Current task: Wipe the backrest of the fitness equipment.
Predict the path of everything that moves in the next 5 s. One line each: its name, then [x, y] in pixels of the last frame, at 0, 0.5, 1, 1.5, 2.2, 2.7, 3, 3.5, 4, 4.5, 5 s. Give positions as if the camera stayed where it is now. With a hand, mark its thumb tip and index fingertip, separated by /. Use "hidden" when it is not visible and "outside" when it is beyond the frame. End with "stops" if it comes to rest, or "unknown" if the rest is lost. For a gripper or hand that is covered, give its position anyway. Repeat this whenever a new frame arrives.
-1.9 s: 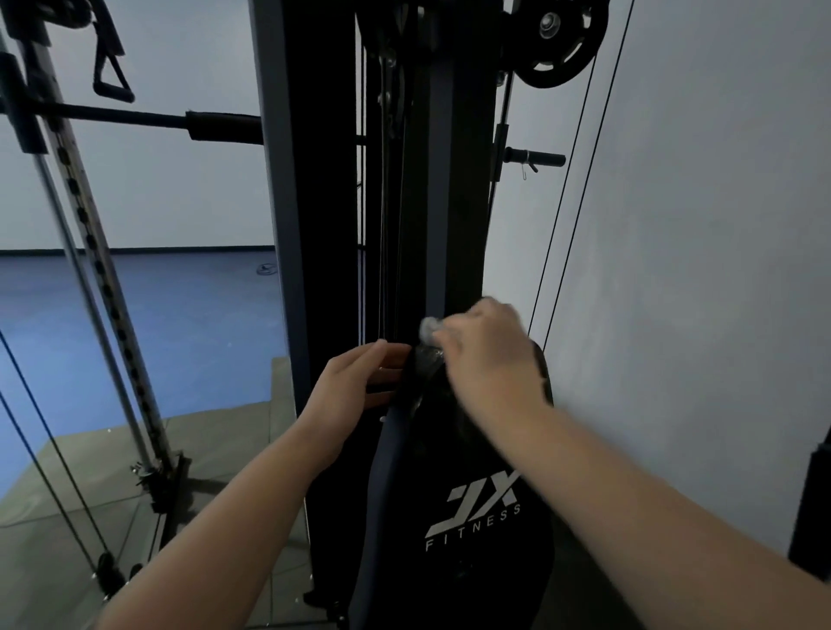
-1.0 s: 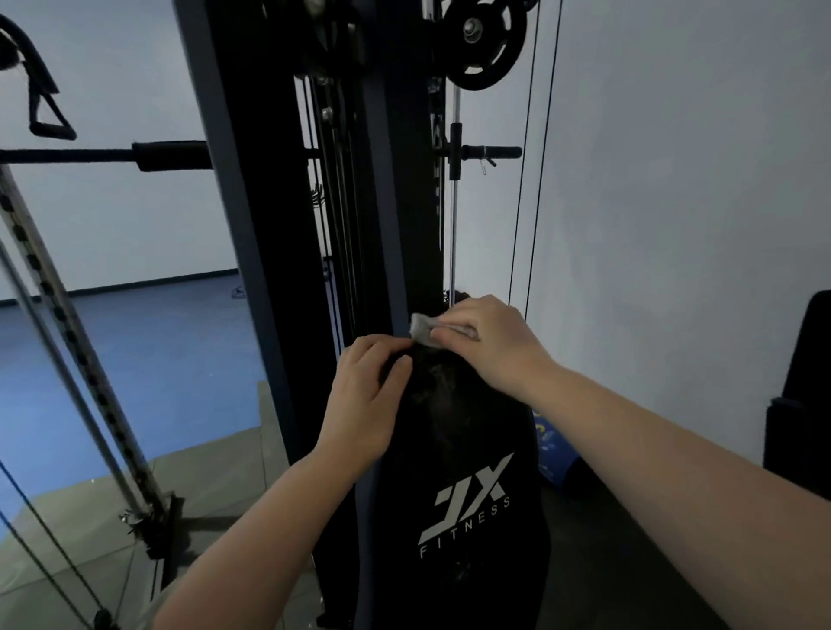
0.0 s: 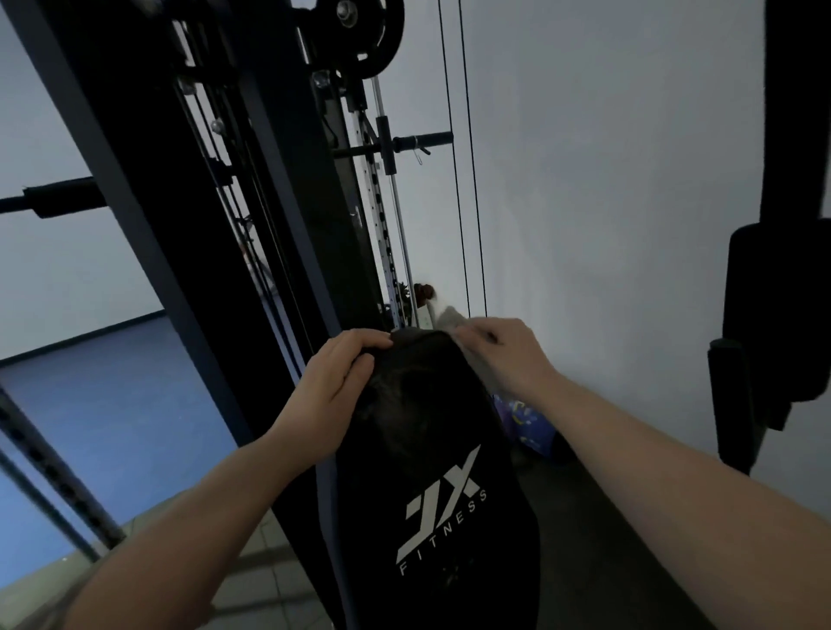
gray rag: [453, 325] [451, 342] [406, 333] [373, 397] [386, 328] [355, 347] [347, 473] [383, 485] [473, 363] [498, 415] [485, 396]
left hand: [366, 353]/[394, 342] [366, 350]/[394, 337] [346, 378]/[367, 344] [330, 386]/[344, 352] [305, 413]/[322, 378] [278, 408]/[323, 383] [295, 419]/[326, 384] [355, 371]/[376, 348] [401, 351]/[405, 331] [428, 363]/[425, 324] [433, 390]/[450, 347]
right hand: [455, 331]/[474, 356] [453, 323]/[441, 334] [408, 341]/[406, 331] [378, 417]/[376, 398] [392, 328]/[390, 341] [364, 349]/[361, 329] [375, 495]/[341, 486] [407, 483]/[382, 482] [475, 369]/[473, 346] [495, 382]/[485, 408] [486, 363]/[470, 382]

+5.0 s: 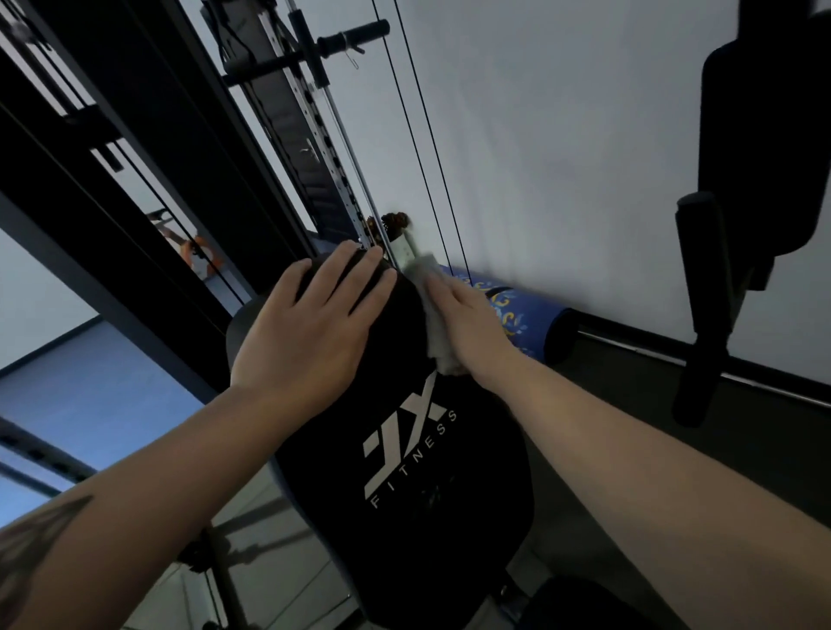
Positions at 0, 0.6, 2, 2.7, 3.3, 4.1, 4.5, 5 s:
gray rag: [434, 314] [471, 364] [518, 439] [419, 338] [384, 435] [401, 396] [426, 381] [420, 422]
left hand: [361, 319]/[375, 267] [404, 414]/[434, 380] [459, 428]/[463, 399] [329, 368]/[353, 321] [312, 358]/[316, 301] [307, 357]/[316, 301] [318, 361]/[319, 305] [349, 441]/[340, 398]
right hand: [428, 278]/[416, 302] [466, 335]/[451, 346] [518, 410]/[500, 418] [416, 349]/[414, 299] [396, 448]/[353, 434] [414, 407]/[374, 379] [442, 388]/[406, 364] [437, 432]/[403, 413]

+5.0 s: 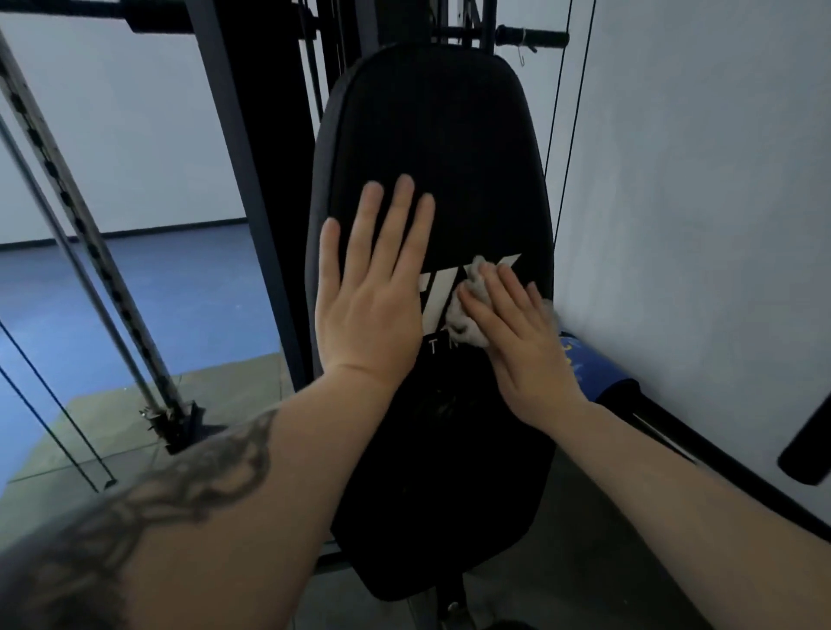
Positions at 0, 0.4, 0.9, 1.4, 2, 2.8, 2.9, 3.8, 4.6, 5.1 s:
gray rag: [474, 307] [471, 306] [493, 318] [484, 333] [394, 381] [425, 376] [416, 349] [456, 416] [488, 453] [449, 463]
left hand: [397, 273]/[418, 196] [398, 277]/[418, 202] [408, 310]/[403, 239] [336, 417]/[330, 371] [342, 427]/[335, 382] [331, 449]/[340, 394] [317, 446]/[337, 390] [369, 428]/[360, 381] [413, 444]/[420, 391] [379, 441]/[384, 399]
right hand: [485, 332]/[464, 281] [479, 333]/[468, 280] [486, 338]/[494, 293] [481, 348]/[489, 303] [402, 404]/[391, 358] [432, 396]/[409, 361] [416, 366]/[396, 324] [460, 431]/[441, 402] [496, 468]/[484, 441] [463, 475]/[437, 451]

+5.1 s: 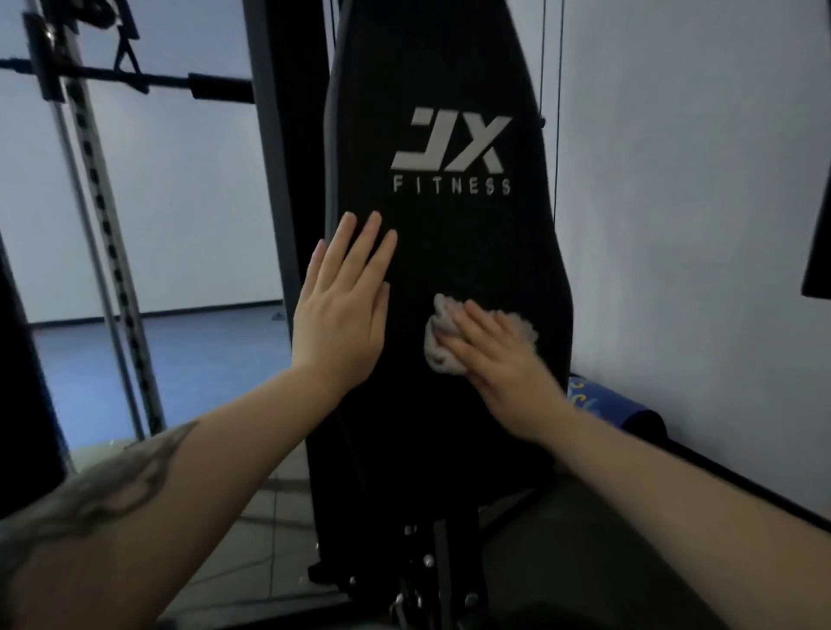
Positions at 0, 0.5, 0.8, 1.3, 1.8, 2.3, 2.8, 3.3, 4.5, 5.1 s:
gray rag: [454, 338] [413, 476] [403, 451] [520, 351] [533, 97] [542, 160] [567, 300] [562, 386] [517, 333] [325, 230]
left hand: [381, 280]/[387, 226] [363, 316]/[371, 260] [379, 329]/[385, 271] [454, 347]/[460, 290] [458, 280]/[471, 233] [458, 281]/[470, 234] [454, 282]/[468, 233] [462, 395]/[481, 341] [392, 406]/[380, 351] [387, 412]/[306, 368]
right hand: [470, 357]/[441, 319] [439, 484]/[385, 474] [415, 474]/[374, 447] [509, 382]/[522, 333] [530, 65]/[522, 74] [548, 116]/[519, 152] [568, 282]/[547, 287] [573, 351]/[543, 363] [505, 344]/[505, 318] [310, 275]/[312, 264]

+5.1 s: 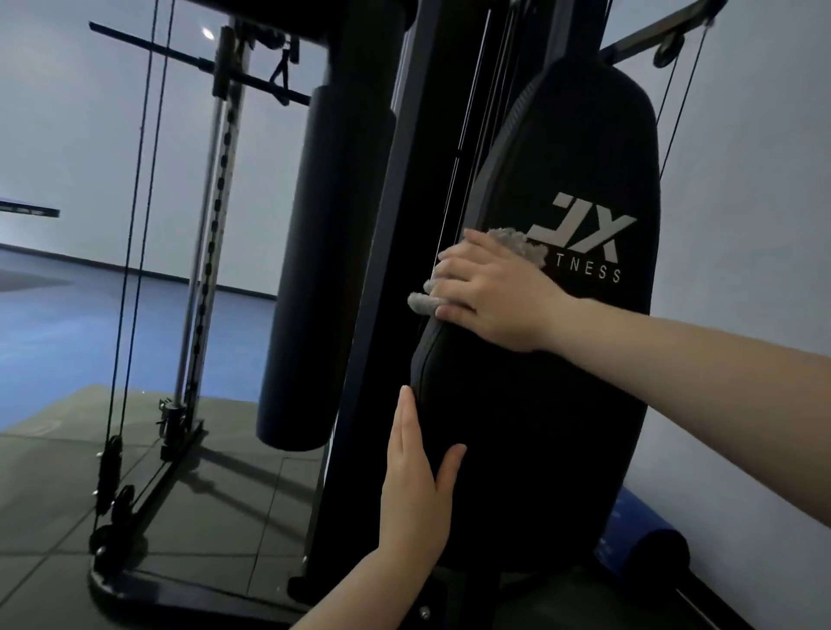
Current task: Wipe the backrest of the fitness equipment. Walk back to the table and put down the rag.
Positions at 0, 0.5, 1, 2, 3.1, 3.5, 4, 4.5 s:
gray rag: [461, 270] [436, 293] [428, 334] [449, 546] outside outside outside outside
left hand: [465, 444]/[409, 382] [422, 441]/[413, 387] [368, 389]/[400, 380] [417, 481]/[410, 443] outside outside outside outside
right hand: [441, 305]/[435, 295] [441, 313]/[429, 299] [425, 354]/[421, 340] [472, 572]/[430, 564] outside outside outside outside

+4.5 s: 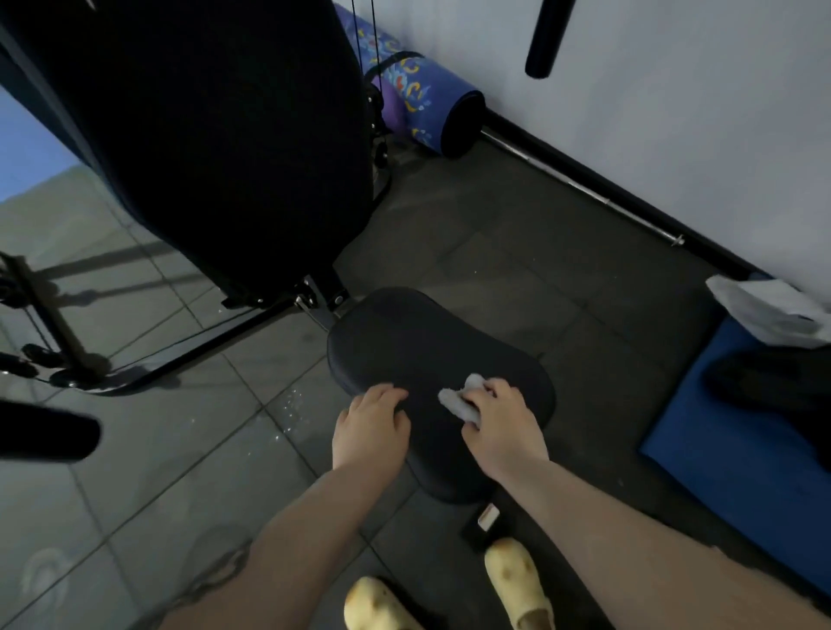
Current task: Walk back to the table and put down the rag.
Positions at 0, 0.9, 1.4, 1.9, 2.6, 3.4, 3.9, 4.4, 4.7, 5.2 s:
gray rag: [464, 400] [616, 450] hidden hidden hidden hidden hidden hidden hidden hidden
left hand: [397, 408]/[403, 385] [392, 407]/[399, 331] unknown
right hand: [467, 417]/[462, 388] [618, 482]/[611, 401] unknown

